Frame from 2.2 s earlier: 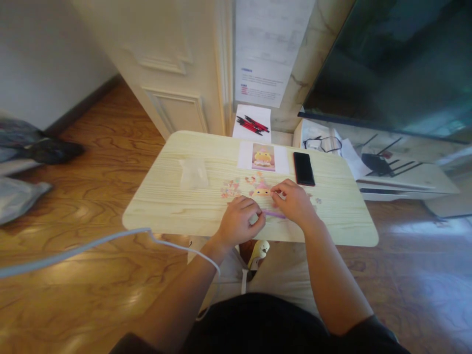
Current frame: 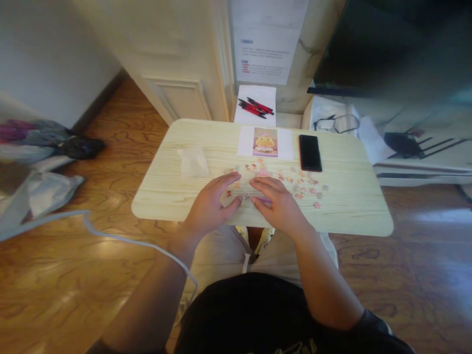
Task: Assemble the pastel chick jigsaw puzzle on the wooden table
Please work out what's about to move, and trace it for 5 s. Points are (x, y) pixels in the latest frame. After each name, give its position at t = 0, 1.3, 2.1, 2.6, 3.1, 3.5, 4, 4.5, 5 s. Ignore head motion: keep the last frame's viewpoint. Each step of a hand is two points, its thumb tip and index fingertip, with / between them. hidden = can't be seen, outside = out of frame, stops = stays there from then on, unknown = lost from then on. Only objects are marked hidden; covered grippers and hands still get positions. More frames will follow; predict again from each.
left hand: (239, 198)/(241, 176) (230, 188)/(231, 182) (274, 213)/(284, 207) (275, 216)/(286, 207) (274, 209)/(281, 196) (269, 191)/(268, 173) (271, 199)/(275, 181) stops
right hand: (254, 199)/(246, 184) (300, 196)/(296, 188) (319, 196)/(309, 190) unknown

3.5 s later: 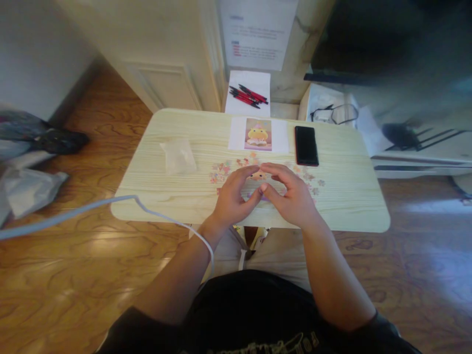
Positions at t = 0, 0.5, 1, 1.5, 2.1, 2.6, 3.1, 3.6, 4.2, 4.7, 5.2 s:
left hand: (262, 189)/(260, 169) (265, 197)/(268, 178) (265, 197)/(268, 178) (265, 197)/(268, 179) (266, 197)/(268, 184) (266, 197)/(268, 183) (265, 196)/(267, 182) (264, 196)/(267, 182) (265, 196)/(267, 182) (267, 209)/(273, 204) (266, 201)/(269, 199)
right hand: (264, 185)/(258, 168) (280, 190)/(276, 178) (276, 192)/(272, 179) (274, 192)/(270, 178) (274, 192)/(268, 180) (274, 193)/(268, 180) (271, 192)/(266, 180) (272, 191)/(265, 180) (271, 191)/(265, 180) (279, 190)/(271, 184) (272, 191)/(264, 187)

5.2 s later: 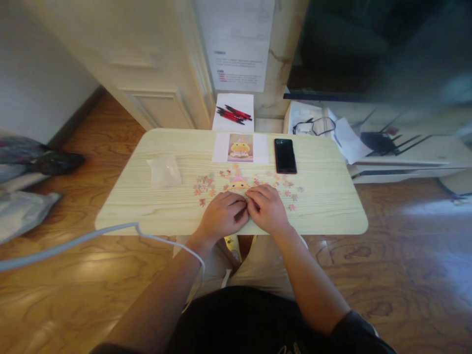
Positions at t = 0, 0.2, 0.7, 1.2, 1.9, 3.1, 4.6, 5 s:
left hand: (246, 210)/(249, 208) (246, 210)/(249, 208) (247, 211)/(249, 209) (246, 211)/(248, 210) (246, 210)/(249, 207) (244, 206)/(248, 190) (243, 205)/(244, 185) (242, 205)/(244, 184)

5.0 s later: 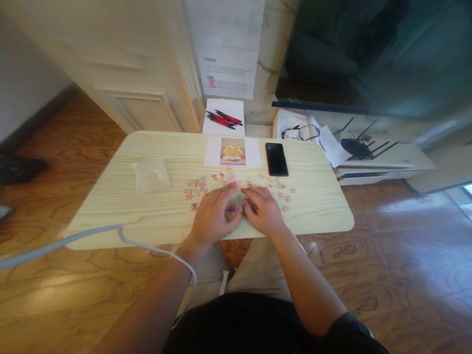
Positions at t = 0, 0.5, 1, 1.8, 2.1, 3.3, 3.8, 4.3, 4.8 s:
left hand: (238, 208)/(239, 187) (239, 212)/(244, 198) (243, 217)/(247, 213) (245, 215)/(250, 197) (244, 216)/(250, 206) (243, 216)/(245, 212) stops
right hand: (247, 203)/(239, 191) (249, 201)/(241, 191) (290, 188)/(284, 184) (268, 201)/(265, 191) (272, 202)/(269, 197) (274, 197)/(268, 192) (247, 200)/(243, 198) (250, 199)/(249, 197) (251, 198)/(250, 196)

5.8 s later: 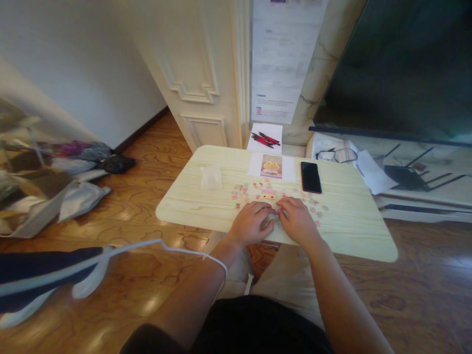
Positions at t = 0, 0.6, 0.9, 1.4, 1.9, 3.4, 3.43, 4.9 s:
left hand: (272, 223)/(277, 214) (274, 235)/(279, 222) (273, 232)/(274, 222) (249, 210)/(253, 206) (238, 206)/(239, 196) (234, 205)/(233, 197) (234, 204)/(233, 197) (232, 205)/(235, 201)
right hand: (281, 211)/(275, 206) (264, 189)/(261, 186) (249, 186)/(247, 184) (250, 185)/(249, 185) (244, 192)/(249, 191) (241, 194)/(239, 194) (242, 194)/(239, 194) (245, 202)/(240, 203)

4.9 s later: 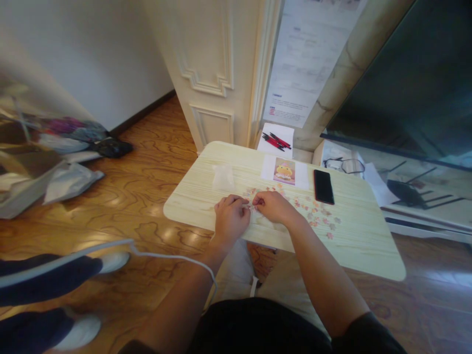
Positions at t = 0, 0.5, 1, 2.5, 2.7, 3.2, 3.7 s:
small pink jigsaw piece: (254, 206) (255, 204) (273, 202) (298, 210) (296, 210) (300, 208) hidden
left hand: (245, 208)/(249, 204) (247, 213)/(250, 204) (249, 210)/(251, 205) (287, 239)/(297, 230) (288, 242)/(300, 230) (289, 242)/(299, 230) (291, 240)/(298, 224)
right hand: (259, 206)/(254, 206) (260, 205)/(255, 206) (276, 202)/(273, 204) (302, 211)/(296, 208) (297, 210)/(293, 208) (302, 211)/(300, 209) (297, 214)/(293, 208)

